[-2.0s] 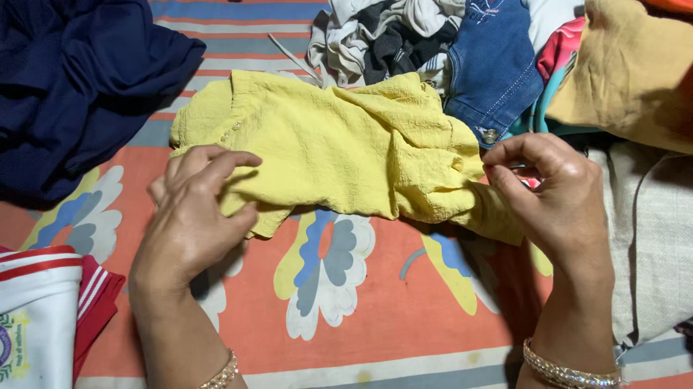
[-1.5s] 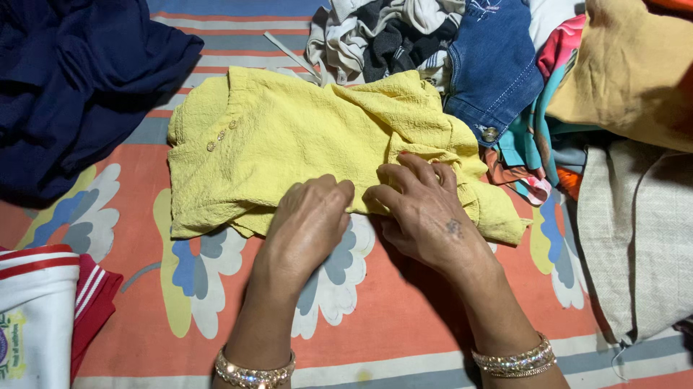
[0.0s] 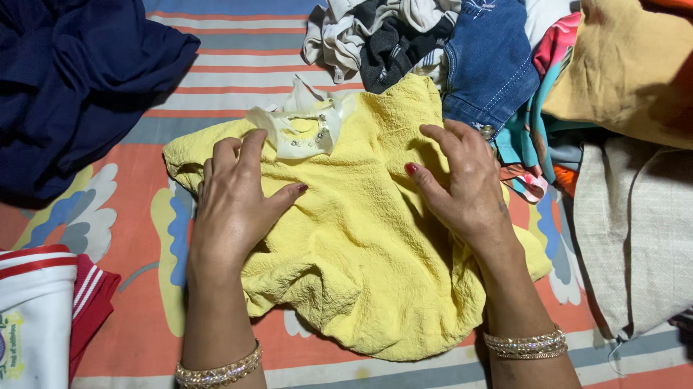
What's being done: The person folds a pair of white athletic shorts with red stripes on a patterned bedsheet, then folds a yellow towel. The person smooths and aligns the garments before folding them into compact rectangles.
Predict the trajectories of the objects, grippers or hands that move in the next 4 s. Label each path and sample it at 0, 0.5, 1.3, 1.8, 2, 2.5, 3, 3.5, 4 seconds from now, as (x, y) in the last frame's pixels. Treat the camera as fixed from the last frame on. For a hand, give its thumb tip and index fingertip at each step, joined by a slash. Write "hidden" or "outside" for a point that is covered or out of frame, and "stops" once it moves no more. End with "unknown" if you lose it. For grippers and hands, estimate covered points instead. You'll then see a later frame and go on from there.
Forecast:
yellow crinkled top: (357, 227) (359, 225) (363, 255) (360, 254) (364, 254) (362, 256) (362, 260) (363, 255) (363, 245)
left hand: (299, 189)/(261, 129) (282, 169)/(280, 162) (331, 219)/(307, 147) (349, 215)/(345, 145) (366, 228)/(373, 162) (357, 214)/(364, 170) (405, 195)/(368, 141) (336, 153)/(360, 151) (284, 141)/(299, 150)
right hand: (414, 167)/(429, 128) (459, 167)/(449, 160) (399, 197)/(441, 139) (407, 191)/(458, 143) (412, 190)/(450, 157) (429, 172)/(445, 131) (403, 215)/(415, 118) (409, 196)/(432, 128) (442, 152)/(443, 149)

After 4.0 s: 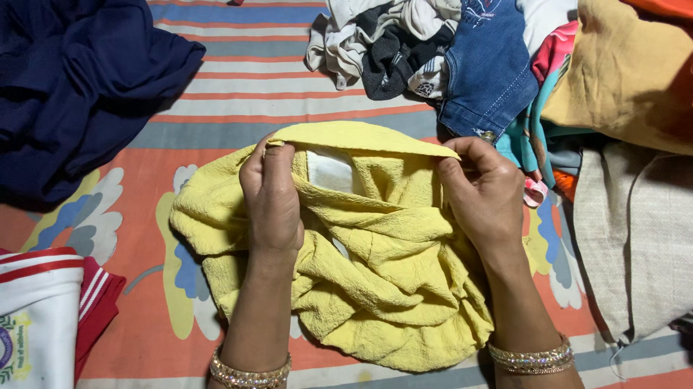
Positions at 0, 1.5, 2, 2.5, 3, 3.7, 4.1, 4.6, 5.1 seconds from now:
yellow crinkled top: (363, 246) (383, 251) (389, 249) (392, 250) (382, 255) (375, 259) stops
left hand: (285, 144)/(301, 153) (347, 211)/(366, 192) (388, 217)/(378, 196) (390, 221)/(389, 202) (408, 215)/(403, 185) (405, 204)/(402, 191) (405, 205)/(406, 190) (402, 202)/(407, 185) (403, 200)/(405, 183)
right hand: (441, 155)/(441, 153) (585, 141)/(560, 142) (620, 140)/(633, 140) (616, 172)/(634, 171) (520, 154)/(522, 167) (423, 204)/(416, 200) (421, 203)/(410, 196) (419, 207)/(407, 200) (409, 206)/(402, 200)

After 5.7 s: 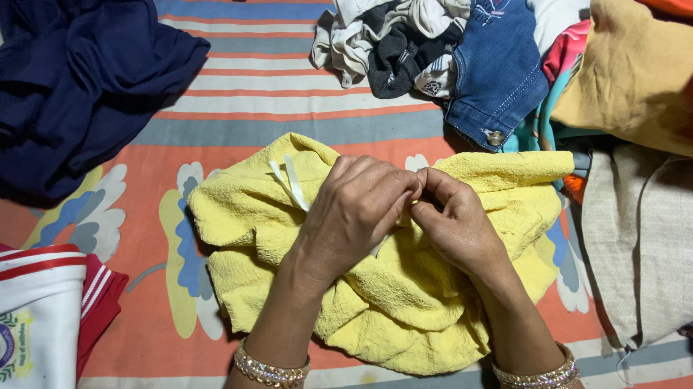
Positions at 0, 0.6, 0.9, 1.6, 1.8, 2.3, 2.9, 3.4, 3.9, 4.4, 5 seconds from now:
yellow crinkled top: (379, 259) (379, 260) (378, 259) (378, 259) (379, 260) (378, 262) (369, 260) (366, 259) (371, 253) (372, 248) (377, 242)
left hand: (410, 199)/(411, 185) (403, 206)/(404, 195) (408, 195)/(412, 182) (403, 189)/(399, 177) (392, 193)/(383, 162) (387, 219)/(379, 214) (323, 162)/(323, 161) (341, 188)/(353, 150) (295, 135)/(294, 141) (263, 142)/(239, 132) (299, 147)/(297, 146)
right hand: (411, 206)/(407, 201) (417, 209)/(413, 205) (418, 208)/(408, 202) (419, 203)/(412, 198) (418, 194)/(411, 178) (390, 219)/(393, 189) (398, 228)/(407, 235) (382, 259)/(387, 230) (416, 222)/(421, 205) (436, 216)/(438, 204) (452, 197)/(452, 178)

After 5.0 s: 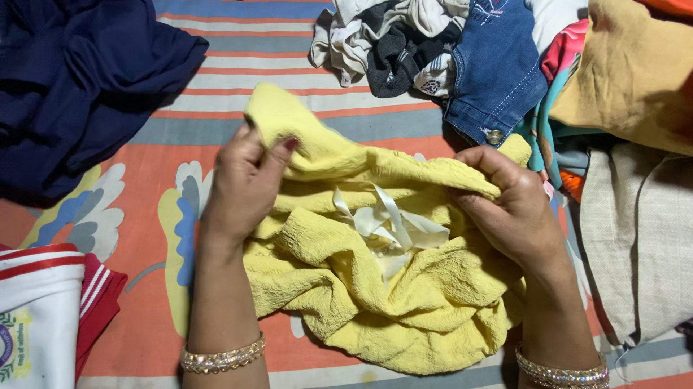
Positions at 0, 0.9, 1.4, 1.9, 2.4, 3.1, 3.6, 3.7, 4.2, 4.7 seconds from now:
yellow crinkled top: (374, 240) (377, 252) (390, 166) (386, 128) (393, 228) (395, 213) stops
left hand: (295, 145)/(293, 144) (244, 215)/(246, 199) (228, 92)/(226, 16) (178, 226)/(152, 176) (273, 265)/(289, 246) (389, 220)/(379, 177) stops
right hand: (447, 195)/(448, 176) (526, 223)/(498, 196) (599, 38)/outside (636, 216)/(629, 168) (483, 275)/(473, 239) (387, 205)/(391, 168) (388, 205)/(390, 167) (389, 205)/(392, 165) (480, 169)/(505, 124) (488, 170)/(533, 115)

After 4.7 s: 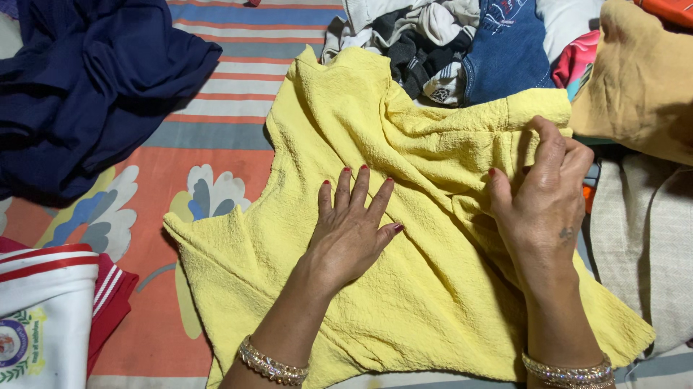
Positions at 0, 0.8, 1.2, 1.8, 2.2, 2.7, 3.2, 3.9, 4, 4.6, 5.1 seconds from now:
yellow crinkled top: (403, 221) (404, 219) (409, 218) (419, 182) (424, 183) (416, 181) (428, 199) (441, 211) (438, 212) (453, 210) (462, 201)
left hand: (398, 225)/(386, 181) (397, 225)/(384, 180) (405, 226)/(390, 177) (450, 324)/(447, 248) (453, 302)/(444, 229) (410, 333)/(446, 277) (356, 355)/(377, 328) (238, 265)/(245, 236) (213, 242)/(207, 211) (302, 236)/(307, 218) (343, 214)/(347, 172)
right hand: (496, 175)/(542, 119) (473, 186)/(510, 125) (464, 190)/(465, 140) unknown

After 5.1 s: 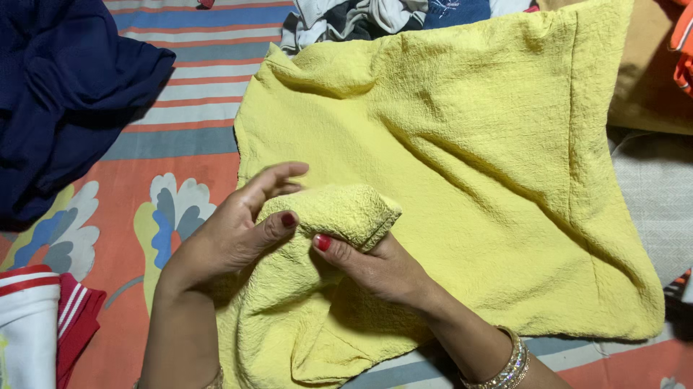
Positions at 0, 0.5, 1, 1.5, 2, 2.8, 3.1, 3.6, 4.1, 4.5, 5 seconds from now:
left hand: (302, 215)/(308, 172) (279, 194)/(268, 148) (276, 189)/(262, 136) (281, 184)/(263, 127) (286, 187)/(271, 131) (321, 215)/(318, 155) (322, 217)/(318, 156) (310, 234)/(312, 194) (265, 227)/(267, 202) (251, 231)/(245, 197) (261, 239)/(242, 198)
right hand: (322, 242)/(315, 249) (312, 249)/(300, 245) (327, 221)/(322, 230) (340, 210)/(338, 224) (339, 210)/(336, 199) (343, 218)/(347, 175) (349, 214)/(342, 205) (347, 205)/(336, 192) (325, 131)/(319, 125) (308, 99)/(303, 93) (322, 92)/(318, 84)

